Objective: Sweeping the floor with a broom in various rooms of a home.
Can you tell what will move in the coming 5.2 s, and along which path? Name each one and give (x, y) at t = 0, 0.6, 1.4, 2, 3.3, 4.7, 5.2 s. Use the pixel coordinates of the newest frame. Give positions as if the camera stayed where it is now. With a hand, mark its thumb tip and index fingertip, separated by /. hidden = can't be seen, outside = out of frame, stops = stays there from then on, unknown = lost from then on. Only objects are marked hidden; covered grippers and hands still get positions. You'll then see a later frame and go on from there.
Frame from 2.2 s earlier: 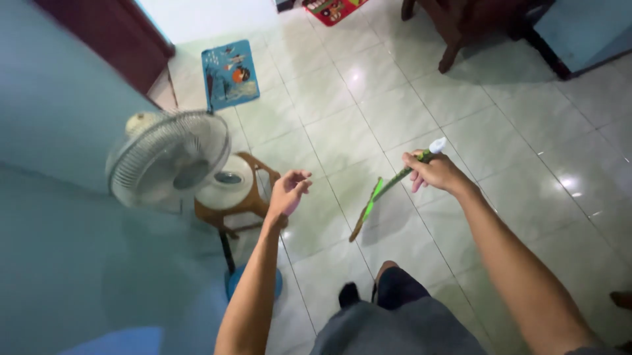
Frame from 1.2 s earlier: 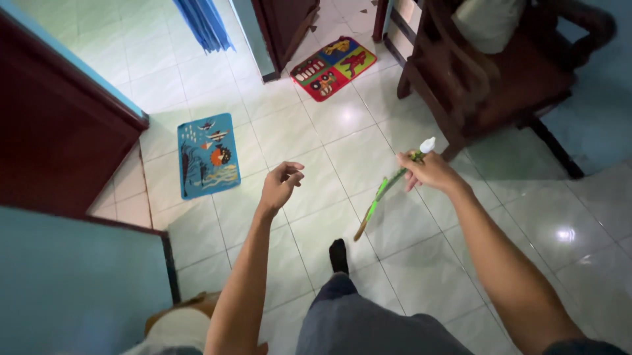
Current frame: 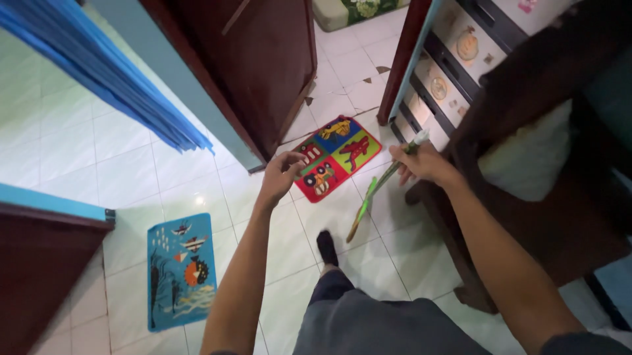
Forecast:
broom with green handle and straw bristles: (378, 187) (340, 74) outside outside outside (346, 26) outside
left hand: (300, 164)/(303, 159) (275, 54)/(280, 51) outside outside outside outside outside
right hand: (393, 148)/(396, 163) (354, 36)/(356, 47) outside outside outside (334, 27)/(331, 25) outside

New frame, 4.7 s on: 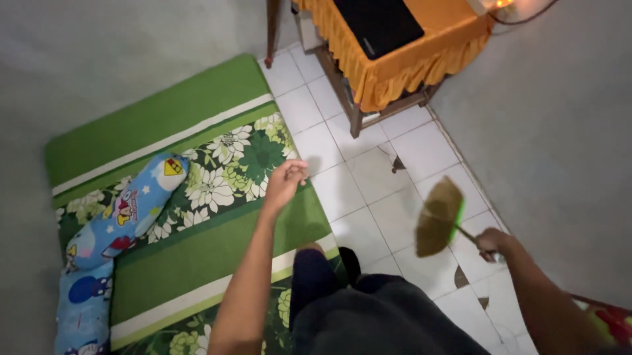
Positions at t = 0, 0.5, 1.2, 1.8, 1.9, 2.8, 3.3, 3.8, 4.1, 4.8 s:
broom with green handle and straw bristles: (461, 231) (421, 197) (368, 150) (415, 150) (393, 135) (392, 125) (443, 102) (387, 46) (365, 13) (402, 69)
left hand: (302, 173)/(306, 166) (316, 160)/(321, 156) (303, 114)/(308, 114) (302, 85)/(308, 84) (303, 85)/(308, 83) (307, 49)/(311, 45) (314, 23)/(319, 20) (319, 12)/(324, 8) (320, 11)/(326, 9) outside
right hand: (475, 247)/(477, 252) (446, 227)/(447, 240) (394, 181)/(391, 191) (417, 175)/(416, 183) (410, 162)/(408, 173) (408, 151)/(407, 157) (413, 123)/(417, 128) (403, 72)/(405, 82) (383, 43)/(381, 55) (410, 96)/(409, 105)

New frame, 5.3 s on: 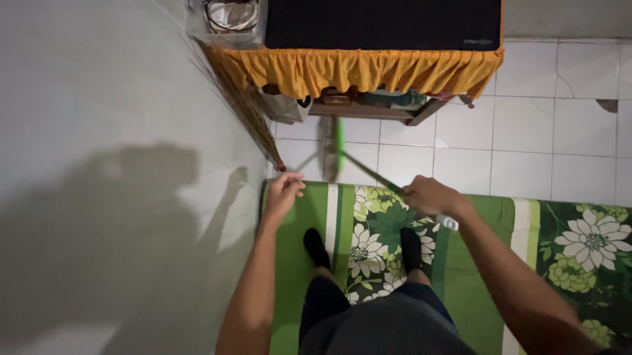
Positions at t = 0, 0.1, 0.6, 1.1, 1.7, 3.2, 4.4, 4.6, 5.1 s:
broom with green handle and straw bristles: (365, 170) (348, 172) (410, 176) (457, 171) (439, 219) (507, 229) (477, 234) (508, 206) (398, 216)
left hand: (299, 183)/(303, 178) (302, 186)/(306, 180) (306, 200)/(308, 193) (325, 208)/(329, 201) (336, 230)/(342, 223) (356, 253)/(360, 246) (348, 247)/(354, 239) (349, 240)/(355, 231) (345, 217)/(351, 211)
right hand: (405, 197)/(403, 200) (393, 194)/(387, 200) (447, 199)/(451, 207) (491, 211)/(489, 206) (481, 253)/(482, 261) (515, 296)/(521, 296) (504, 277)/(508, 276) (505, 260)/(509, 256) (456, 255)/(450, 241)

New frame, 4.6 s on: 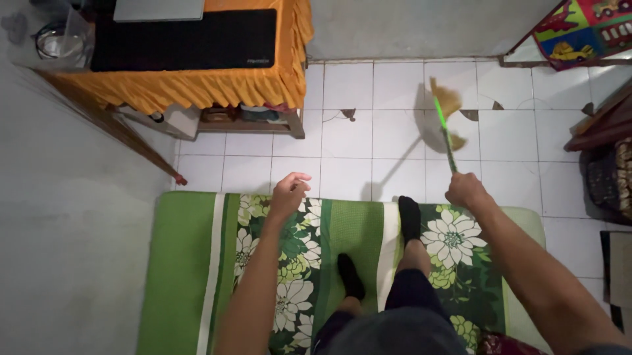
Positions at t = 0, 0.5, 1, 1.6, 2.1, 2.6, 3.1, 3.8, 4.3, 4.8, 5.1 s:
broom with green handle and straw bristles: (447, 141) (350, 162) (379, 130) (361, 62) (346, 63) (418, 42) (334, 42) (402, 62) (409, 50) (395, 67) (455, 63)
left hand: (304, 186)/(309, 178) (298, 165)/(303, 160) (279, 142)/(283, 136) (281, 97)/(285, 93) (272, 79)/(272, 76) (269, 69)/(270, 67) (276, 60)/(279, 57) (290, 52)/(293, 50) (314, 40)/(321, 39) (346, 33)/(349, 34) (353, 39)/(356, 39)
right hand: (453, 190)/(457, 187) (404, 186)/(400, 178) (418, 154)/(419, 157) (392, 83)/(390, 86) (381, 81)/(383, 90) (410, 77)/(415, 76) (367, 57)/(367, 60) (430, 83)/(432, 91) (430, 77)/(435, 81) (425, 92)/(424, 102) (477, 87)/(478, 93)

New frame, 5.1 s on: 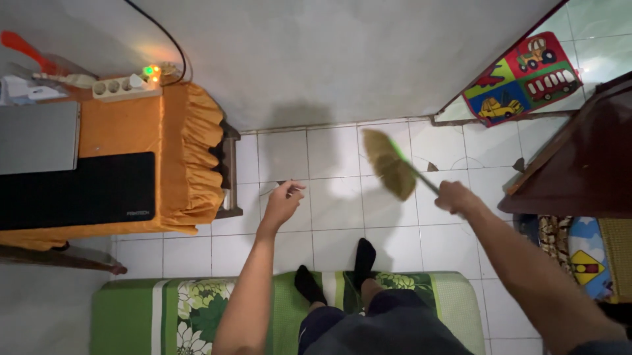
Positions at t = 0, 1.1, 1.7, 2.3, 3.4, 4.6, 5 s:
broom with green handle and straw bristles: (413, 172) (302, 179) (365, 151) (359, 162) (469, 236) (401, 178) (410, 201)
left hand: (299, 194)/(303, 189) (271, 191)/(275, 186) (235, 194)/(240, 189) (249, 188)/(256, 184) (335, 202)/(343, 199) (337, 136)/(341, 140) (354, 144)/(358, 147)
right hand: (442, 200)/(444, 201) (340, 194)/(342, 196) (397, 168)/(403, 173) (397, 189)/(399, 181) (477, 291)/(477, 295) (396, 215)/(389, 214) (410, 248)/(404, 244)

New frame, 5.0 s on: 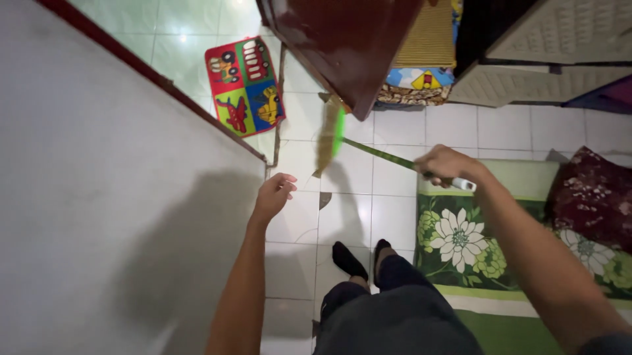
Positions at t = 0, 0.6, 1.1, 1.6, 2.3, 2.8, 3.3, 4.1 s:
broom with green handle and straw bristles: (370, 150) (420, 160) (340, 131) (389, 135) (365, 154) (304, 89) (338, 82) (281, 12)
left hand: (289, 185)/(294, 182) (298, 169)/(301, 164) (275, 158)/(279, 154) (287, 126)/(290, 123) (274, 108)/(280, 105) (273, 95)/(276, 92) (273, 68)/(278, 68) (254, 56)/(258, 55)
right hand: (418, 166)/(412, 171) (430, 168)/(424, 165) (379, 154)/(384, 163) (430, 155)/(435, 158) (377, 169)/(381, 175) (339, 118)/(342, 128) (351, 90)/(356, 100) (323, 30)/(326, 36)

